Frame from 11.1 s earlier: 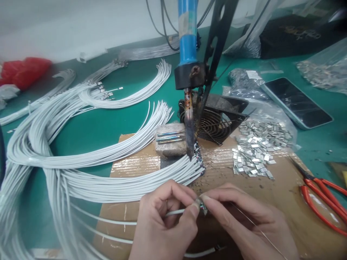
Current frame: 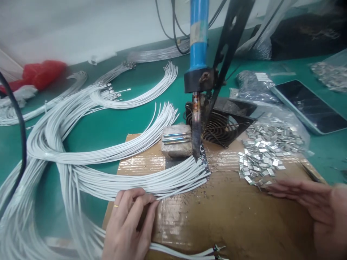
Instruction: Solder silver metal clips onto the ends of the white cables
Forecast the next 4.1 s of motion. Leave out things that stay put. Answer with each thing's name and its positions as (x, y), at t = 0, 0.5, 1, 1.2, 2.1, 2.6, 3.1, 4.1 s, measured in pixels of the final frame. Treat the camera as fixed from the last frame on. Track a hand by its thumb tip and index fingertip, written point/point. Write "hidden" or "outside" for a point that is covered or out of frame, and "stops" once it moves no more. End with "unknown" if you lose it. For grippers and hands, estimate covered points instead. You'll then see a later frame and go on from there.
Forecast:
white cable: hidden hidden (192, 213) (189, 214) (206, 221) (185, 210) (180, 211) (185, 216)
thin solder wire: hidden hidden (270, 233) (260, 228) (254, 223) (251, 220) (238, 222) (243, 224)

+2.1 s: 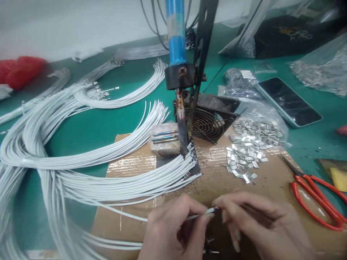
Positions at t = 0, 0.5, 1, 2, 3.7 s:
white cable: (195, 217) (173, 209) (169, 210) (174, 214) (175, 215)
thin solder wire: (239, 214) (236, 212) (223, 216) (228, 216) (240, 208)
left hand: (202, 213)/(206, 225) (192, 194)/(191, 218) (187, 195)/(185, 221) (196, 199)/(185, 212) (203, 202)/(191, 208)
right hand: (222, 196)/(219, 204) (205, 202)/(198, 197) (187, 202)/(184, 196) (191, 200)/(189, 213) (213, 186)/(209, 205)

